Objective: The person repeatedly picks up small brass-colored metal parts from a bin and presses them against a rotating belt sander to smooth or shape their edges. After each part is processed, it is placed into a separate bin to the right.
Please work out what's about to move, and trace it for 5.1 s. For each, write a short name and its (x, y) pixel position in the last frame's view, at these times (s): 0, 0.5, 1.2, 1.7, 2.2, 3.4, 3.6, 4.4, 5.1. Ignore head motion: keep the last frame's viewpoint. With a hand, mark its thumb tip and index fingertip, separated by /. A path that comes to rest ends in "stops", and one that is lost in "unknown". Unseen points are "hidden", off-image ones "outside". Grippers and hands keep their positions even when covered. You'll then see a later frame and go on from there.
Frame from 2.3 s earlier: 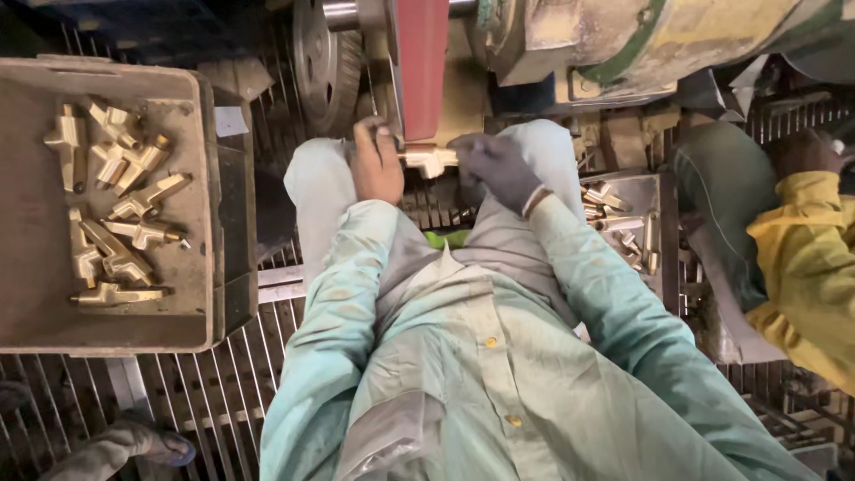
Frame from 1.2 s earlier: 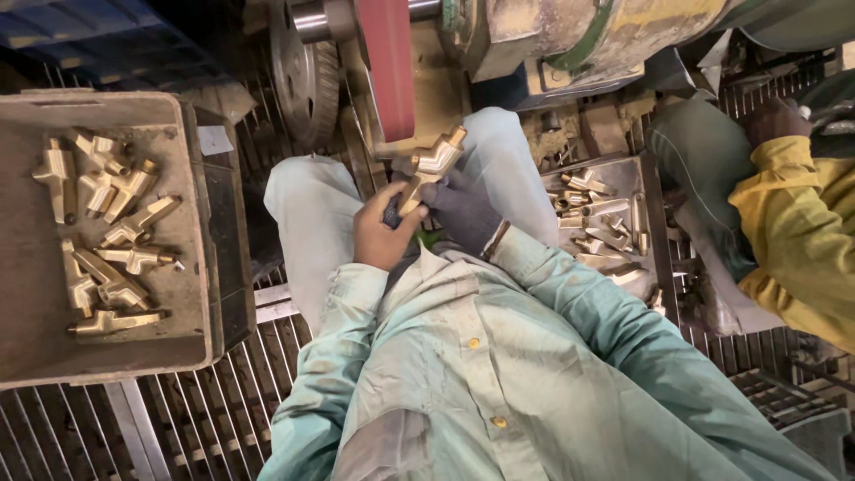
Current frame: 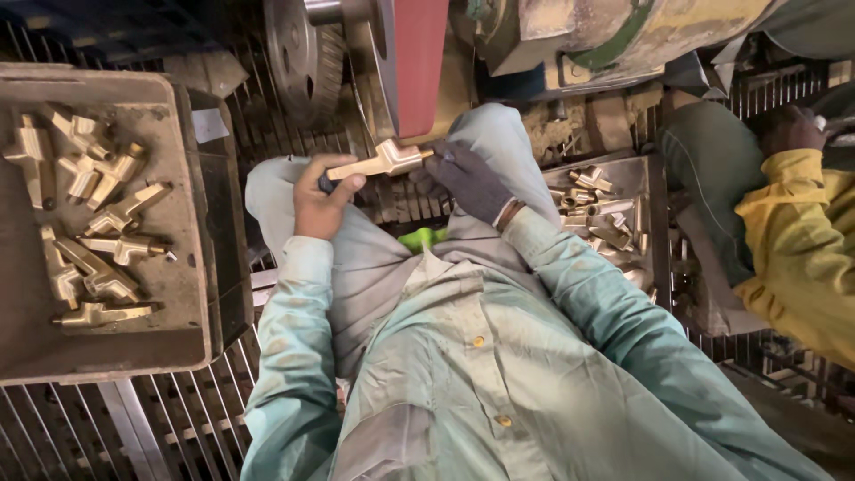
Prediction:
brass T-shaped fitting: (383, 162) (384, 152) (390, 152) (390, 155) (384, 151) (423, 170) (440, 186) (427, 209) (415, 150)
left hand: (362, 178)/(352, 164) (365, 164)/(352, 153) (370, 153)/(355, 154) (372, 158)/(359, 157) (368, 165)/(351, 154) (415, 204)/(401, 180) (453, 267)/(446, 232) (383, 177)/(386, 179) (356, 149)/(356, 126)
right hand: (430, 161)/(421, 166) (428, 149)/(419, 155) (432, 142)/(424, 157) (431, 147)/(424, 157) (430, 150)/(424, 149) (463, 162)/(434, 161) (433, 247)/(434, 217) (440, 226)/(418, 210) (451, 160)/(445, 137)

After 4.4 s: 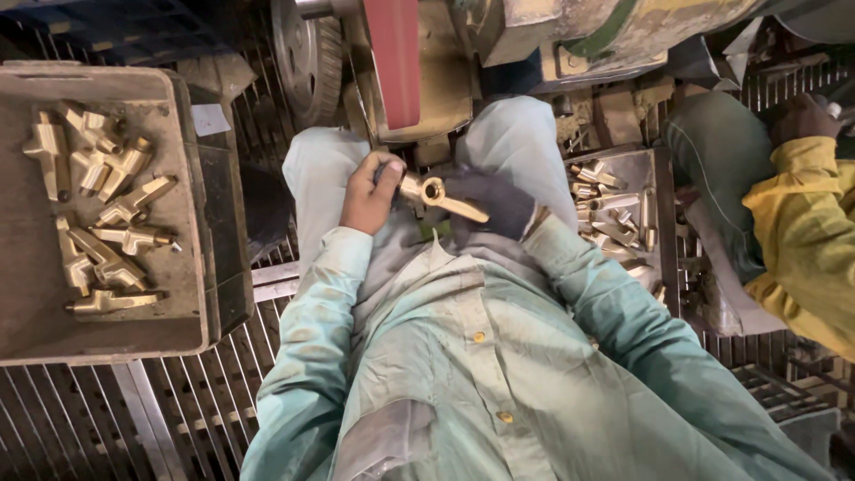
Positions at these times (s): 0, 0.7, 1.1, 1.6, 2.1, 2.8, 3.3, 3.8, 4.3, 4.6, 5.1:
brass T-shaped fitting: (438, 196) (428, 139) (430, 136) (428, 134) (426, 140) (430, 136) (429, 131) (430, 131) (427, 134) (427, 138) (422, 167)
left hand: (396, 165)/(398, 166) (371, 137)/(371, 116) (373, 132)/(371, 115) (378, 131)/(383, 114) (377, 132)/(382, 116) (372, 125)/(376, 111) (369, 119)/(374, 107) (371, 116)/(378, 106) (371, 117)/(377, 109) (370, 118)/(375, 109) (373, 144)/(378, 143)
right hand: (450, 212)/(428, 196) (463, 149)/(458, 126) (458, 135)/(459, 126) (457, 126)/(463, 124) (456, 119)/(459, 115) (462, 137)/(447, 121) (457, 132)/(456, 118) (459, 126)/(461, 120) (452, 110)/(455, 113) (457, 121)/(467, 142) (459, 183)/(452, 164)

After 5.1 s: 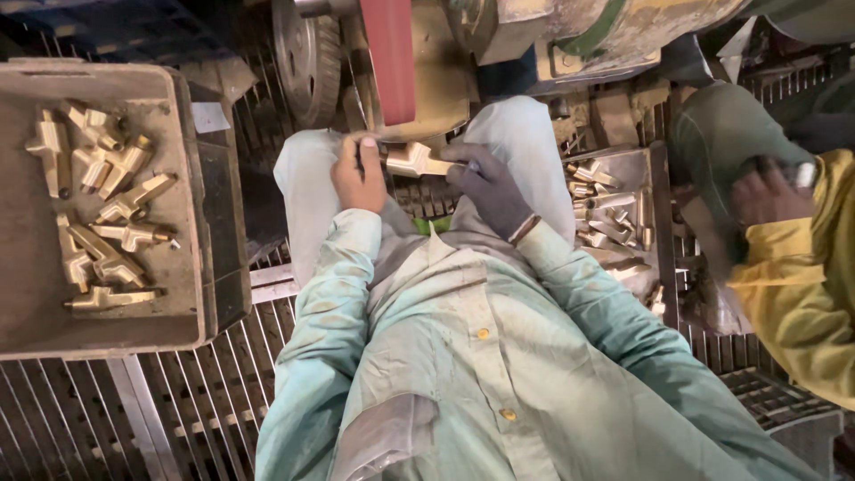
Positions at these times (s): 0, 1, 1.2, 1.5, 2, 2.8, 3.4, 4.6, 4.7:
brass T-shaped fitting: (417, 162) (424, 172) (428, 163) (428, 142) (424, 133) (420, 135) (411, 172) stops
left hand: (368, 139)/(372, 139) (369, 151)/(374, 149) (374, 149)/(375, 145) (368, 136)/(369, 117) (366, 124)/(372, 110) (358, 117)/(361, 105) (356, 145)/(360, 129) (365, 155)/(372, 143) (365, 155)/(372, 144)
right hand: (454, 177)/(447, 158) (441, 193)/(442, 162) (453, 175)/(456, 150) (460, 145)/(458, 130) (450, 115)/(454, 116) (447, 131)/(442, 121) (442, 197)/(434, 169) (440, 192)/(444, 157) (441, 191)/(445, 156)

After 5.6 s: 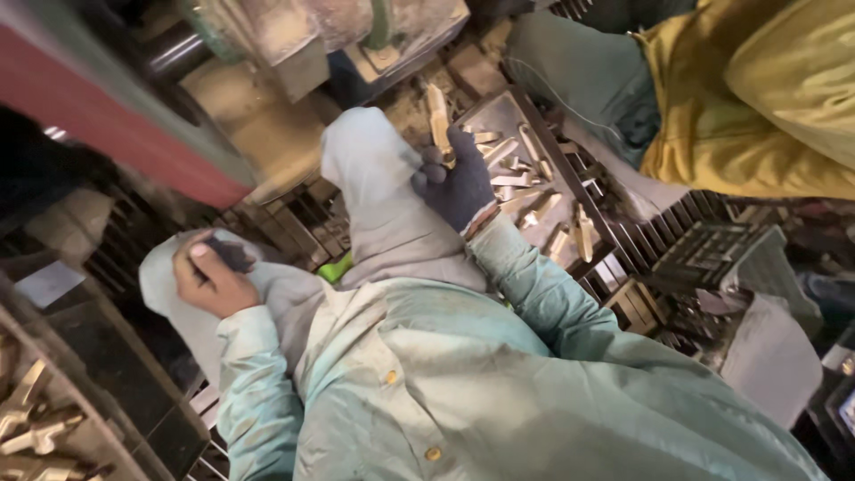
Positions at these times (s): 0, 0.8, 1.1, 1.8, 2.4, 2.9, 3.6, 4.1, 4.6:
brass T-shaped fitting: (440, 126) (498, 146) stops
brass T-shaped fitting: (36, 432) (36, 432) (36, 432) (36, 432) (55, 419) (67, 424) (153, 323) (276, 247) (268, 231)
left hand: (193, 246)/(211, 234) (210, 233)/(218, 226) (183, 244)/(175, 240) (61, 415)/(52, 420) (91, 392)/(95, 412) (83, 421)/(93, 437) (113, 375)/(130, 372) (246, 268)/(237, 264) (246, 238)/(234, 226)
right hand: (454, 129)/(442, 142) (461, 191)/(462, 177) (442, 155)/(432, 123) (305, 219)/(295, 203) (313, 224)/(303, 203) (303, 226)/(295, 206) (311, 234)/(295, 213) (311, 227)/(304, 221) (297, 223)/(280, 207)

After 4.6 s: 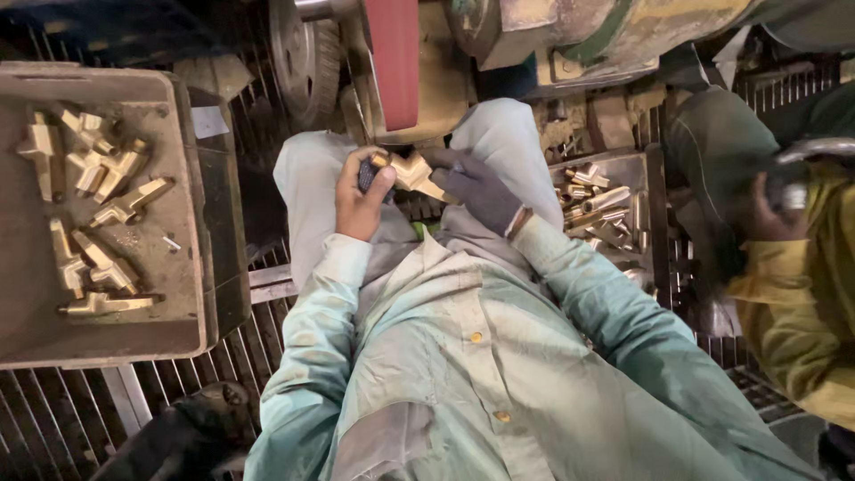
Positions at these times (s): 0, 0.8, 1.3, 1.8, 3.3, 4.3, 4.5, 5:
brass T-shaped fitting: (413, 174) (406, 156) (411, 156) (408, 157) (444, 160) (429, 159) (428, 163) (421, 165)
left hand: (389, 170)/(381, 155) (380, 121)/(377, 124) (381, 122)/(394, 139) (378, 121)/(384, 119) (437, 202)/(421, 159) (429, 167)/(424, 154) (425, 162)/(431, 159) (410, 155)/(428, 163)
right hand: (440, 179)/(428, 158) (420, 153)/(408, 166) (417, 183)/(409, 155) (425, 156)/(413, 161) (436, 192)/(448, 159) (443, 134)/(437, 104) (435, 120)/(435, 102) (441, 130)/(425, 116)

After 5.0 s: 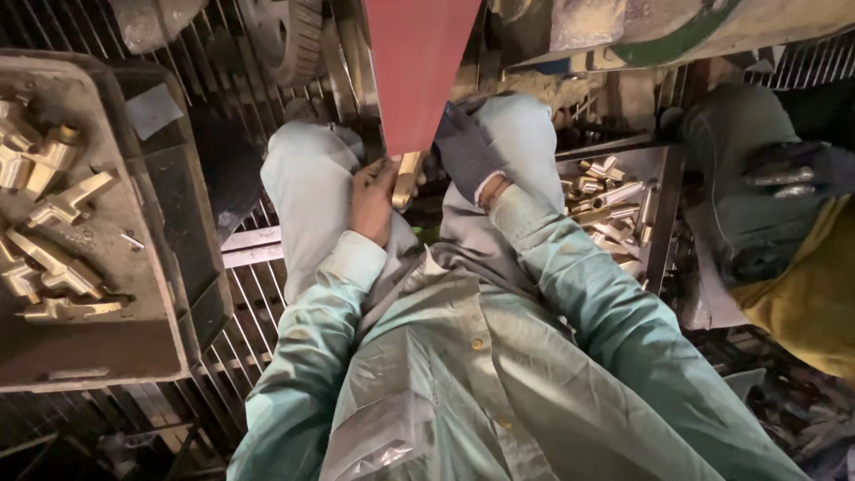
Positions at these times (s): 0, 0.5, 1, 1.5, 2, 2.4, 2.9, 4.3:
brass T-shaped fitting: (407, 171) (400, 178) (411, 168) (422, 192) (405, 186) (400, 193) (396, 196) (406, 183)
left hand: (394, 157)/(413, 165) (389, 154)/(408, 166) (400, 168)/(414, 170) (396, 196)/(401, 180) (380, 217)/(366, 192) (347, 206)/(350, 191) (361, 211)/(354, 190) (431, 238)/(425, 218)
right hand: (431, 131)/(413, 112) (426, 139)/(417, 136) (435, 122)/(425, 110) (461, 176)/(449, 148) (460, 169)/(438, 156) (448, 186)/(431, 170) (449, 188)/(439, 194) (429, 209)/(420, 193)

